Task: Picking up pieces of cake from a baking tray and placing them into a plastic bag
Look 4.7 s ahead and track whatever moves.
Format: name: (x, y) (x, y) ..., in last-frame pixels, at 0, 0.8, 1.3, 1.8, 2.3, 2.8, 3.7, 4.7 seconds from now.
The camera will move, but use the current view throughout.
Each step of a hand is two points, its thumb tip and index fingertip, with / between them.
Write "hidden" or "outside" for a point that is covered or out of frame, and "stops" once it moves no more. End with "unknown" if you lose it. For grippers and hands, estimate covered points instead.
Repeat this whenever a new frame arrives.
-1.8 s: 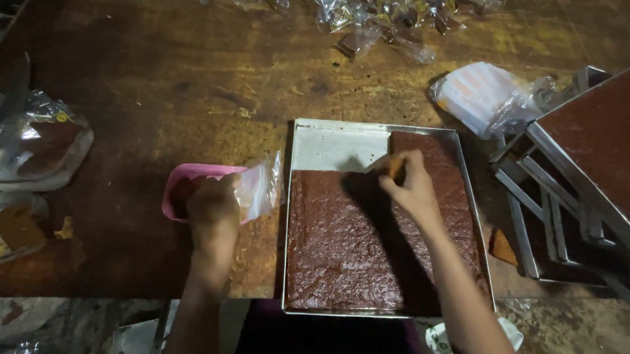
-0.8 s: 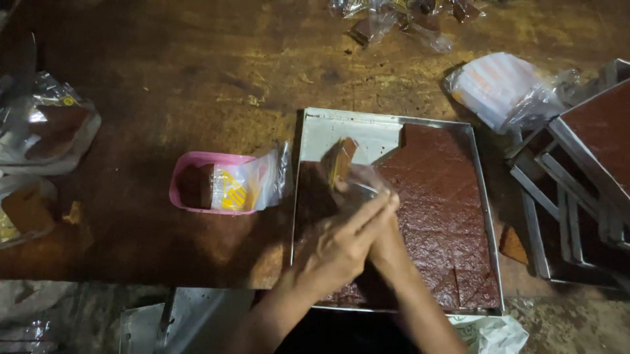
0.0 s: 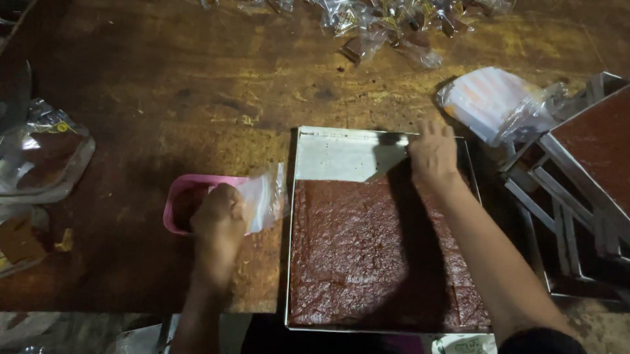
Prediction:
pink plastic tub: (205, 205) (205, 205) (205, 205) (205, 205) (205, 205) (205, 205) (206, 208) (216, 220)
triangular cake piece: (420, 149) (340, 236) (312, 201) hidden hidden hidden hidden hidden
clear plastic bag: (251, 200) (300, 210) (326, 208) hidden hidden hidden hidden hidden
triangular cake piece: (307, 192) hidden hidden (312, 191) (340, 195) (336, 240) (355, 260) hidden
clear plastic bag: hidden hidden hidden (253, 200) (250, 203) (284, 202) (362, 258) hidden
clear plastic bag: hidden hidden hidden hidden hidden hidden (241, 208) (259, 221)
left hand: (235, 198)/(235, 200) (313, 253)/(320, 203) (351, 253)/(367, 222) (242, 202)/(242, 185) (234, 200)/(244, 199) (313, 248)/(304, 203) (259, 248)/(239, 233) (249, 228)/(246, 220)
right hand: (417, 156)/(414, 152) (347, 248)/(348, 237) (352, 234)/(342, 239) (302, 192)/(303, 176) (335, 211)/(340, 180) (341, 258)/(345, 238) (370, 259)/(363, 249) (319, 217)/(318, 196)

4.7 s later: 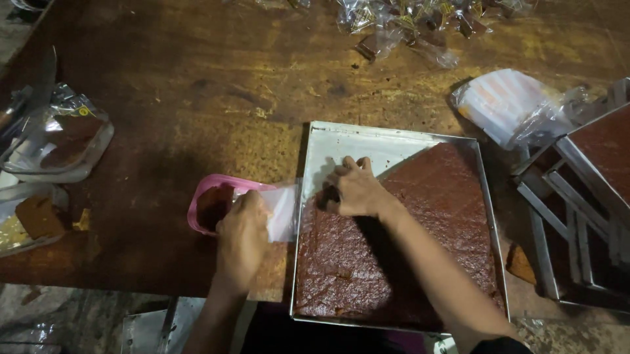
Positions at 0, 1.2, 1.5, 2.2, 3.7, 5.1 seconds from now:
triangular cake piece: (328, 197) (362, 235) (366, 228) (324, 217) hidden hidden
clear plastic bag: (271, 209) (302, 179) (331, 192) (345, 218) hidden hidden
clear plastic bag: hidden hidden hidden (263, 214) (273, 212) (346, 212)
left hand: (261, 216)/(258, 208) (300, 196)/(306, 184) (343, 238)/(352, 200) (368, 272)/(397, 240) (265, 212)/(258, 208) (345, 251)/(369, 210)
right hand: (330, 209)/(330, 188) (383, 252)/(373, 230) (362, 240)/(368, 227) (353, 250)/(347, 231) (366, 200)/(353, 186) (352, 232)/(365, 231)

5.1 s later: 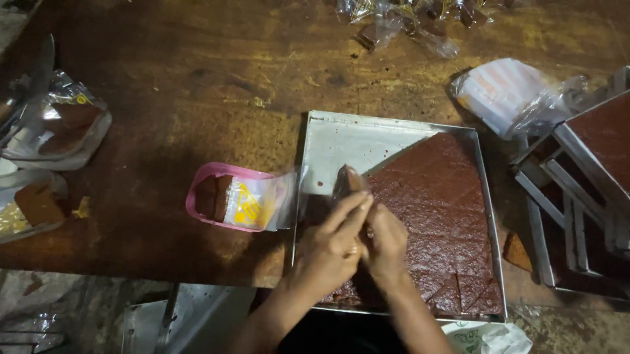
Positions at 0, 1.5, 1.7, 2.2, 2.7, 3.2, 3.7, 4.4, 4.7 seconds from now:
triangular cake piece: hidden (359, 208) (352, 214) (355, 206) (343, 189) hidden hidden hidden hidden
clear plastic bag: (260, 203) (270, 197) (270, 195) (280, 186) (338, 192) hidden hidden hidden hidden
triangular cake piece: hidden hidden hidden hidden hidden (322, 210) (344, 210) (358, 191) (417, 57)
clear plastic bag: hidden hidden hidden hidden (260, 200) (270, 197) (273, 197) (364, 199) (420, 47)
left hand: (343, 237)/(368, 195) (264, 200)/(260, 190) (268, 210)/(273, 209) (307, 199)/(307, 177) (344, 221)/(353, 193) (286, 200)/(274, 173) (273, 195)/(275, 196) (360, 242)/(383, 223) (273, 199)/(280, 163)
right hand: (351, 219)/(363, 218) (365, 212)/(379, 176) (375, 232)/(368, 204) (366, 224)/(372, 208) (353, 212)/(361, 205) (347, 180)/(340, 159) (336, 233)/(340, 212) (406, 185)/(375, 189) (407, 123)/(421, 97)

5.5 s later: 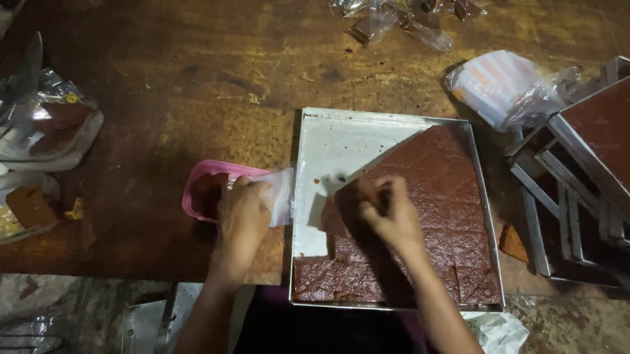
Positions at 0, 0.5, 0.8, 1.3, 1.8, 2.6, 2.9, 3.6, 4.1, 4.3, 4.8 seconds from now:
triangular cake piece: (372, 194) (357, 215) (329, 187) (317, 204) hidden hidden hidden hidden hidden hidden hidden
clear plastic bag: (268, 196) (292, 184) (308, 178) (331, 205) hidden hidden hidden hidden hidden hidden hidden
triangular cake piece: (334, 218) (334, 218) (334, 218) (334, 218) (334, 218) (325, 215) (326, 206) (309, 181) hidden hidden hidden
clear plastic bag: hidden hidden hidden (255, 199) (266, 195) (263, 183) (279, 184) (320, 186) hidden hidden hidden
triangular cake piece: (307, 268) (307, 268) (307, 268) (307, 268) (307, 268) (307, 268) (307, 268) (307, 268) (307, 268) (307, 268) (355, 207)
clear plastic bag: hidden hidden hidden hidden hidden hidden hidden (255, 199) (267, 195) stops
left hand: (261, 201)/(273, 193) (344, 234)/(334, 182) (339, 228)/(356, 183) (355, 260)/(381, 214) (280, 202)/(276, 182) (291, 221)/(302, 191) (309, 225)/(320, 174) (338, 236)/(365, 190) (274, 191)/(269, 174) (261, 197)/(267, 182) (259, 195)/(260, 192)
right hand: (355, 219)/(374, 199) (353, 225)/(363, 216) (346, 216)/(349, 201) (343, 242)/(336, 224) (358, 164)/(370, 137) (338, 225)/(339, 202) (339, 217)/(353, 214) (347, 214)/(330, 237) (361, 165)/(367, 159) (299, 298)/(301, 267) (347, 222)/(361, 205)

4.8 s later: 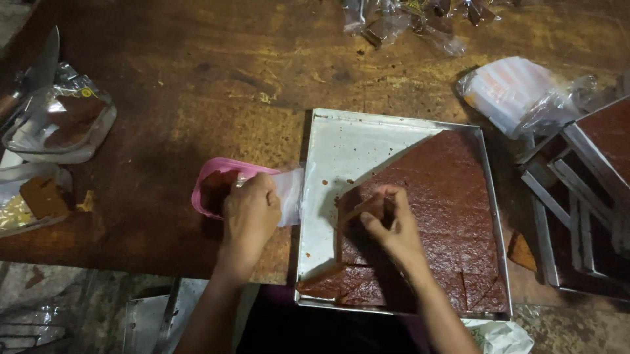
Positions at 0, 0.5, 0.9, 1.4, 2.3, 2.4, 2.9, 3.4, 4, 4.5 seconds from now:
triangular cake piece: (364, 209) (349, 216) (316, 222) hidden hidden hidden hidden hidden hidden hidden
clear plastic bag: (278, 195) (303, 180) (325, 217) hidden hidden hidden hidden hidden hidden hidden
triangular cake piece: (324, 285) (324, 285) (324, 285) (324, 285) (347, 216) (347, 216) (339, 210) (409, 162) hidden hidden
clear plastic bag: hidden hidden (263, 197) (275, 194) (277, 187) (278, 184) (292, 188) (406, 166) hidden hidden
triangular cake piece: hidden hidden hidden (352, 275) (352, 275) (352, 275) (352, 275) (352, 275) (350, 273) (377, 217)
left hand: (269, 194)/(270, 191) (344, 236)/(333, 180) (371, 235)/(400, 209) (291, 190)/(282, 176) (281, 182)/(287, 185) (291, 182)/(282, 181) (328, 222)/(314, 168) (299, 200)/(310, 187) (264, 188)/(274, 183) (273, 199)/(272, 194)
right hand: (357, 225)/(372, 208) (347, 230)/(350, 217) (366, 206)/(342, 217) (455, 125)/(495, 88) (374, 228)/(353, 207) (365, 237)/(350, 208) (338, 227)/(332, 208) (390, 176)/(388, 174) (354, 288)/(346, 281) (400, 214)/(389, 204)

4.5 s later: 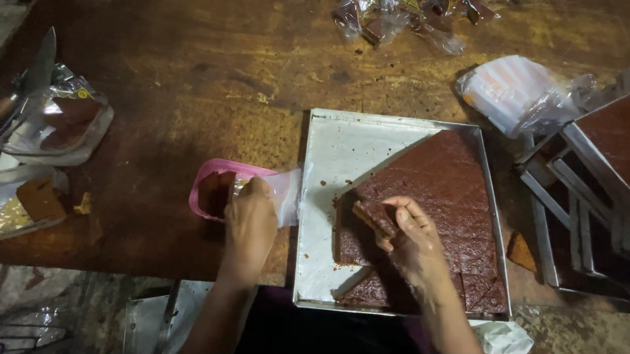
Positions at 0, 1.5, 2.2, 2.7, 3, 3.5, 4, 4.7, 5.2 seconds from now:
triangular cake piece: (375, 219) (443, 150) hidden hidden hidden hidden hidden hidden hidden
clear plastic bag: (276, 196) (452, 148) hidden hidden hidden hidden hidden hidden hidden
triangular cake piece: hidden hidden (437, 135) (368, 226) (368, 206) hidden hidden hidden hidden
clear plastic bag: hidden (272, 193) (271, 192) (303, 181) (372, 209) hidden hidden hidden hidden
triangular cake piece: hidden hidden hidden (452, 166) (452, 166) (443, 171) (369, 213) (340, 204) hidden
clear plastic bag: hidden hidden hidden hidden (268, 196) (273, 195) (280, 184) (355, 207) hidden
clear plastic bag: hidden hidden hidden hidden hidden hidden hidden (262, 201) (275, 193)
left hand: (271, 202)/(270, 196) (283, 195)/(280, 176) (253, 202)/(268, 187) (342, 223)/(344, 174) (380, 248)/(405, 229) (265, 204)/(271, 184) (283, 200)/(290, 183) (355, 249)/(395, 222) (266, 202)/(269, 190)
right hand: (398, 216)/(387, 205) (443, 184)/(431, 175) (431, 157)/(446, 149) (362, 247)/(358, 220) (409, 173)/(385, 184) (437, 184)/(438, 166) (380, 223)/(389, 200) (389, 216)/(370, 203) (400, 179)/(397, 160)

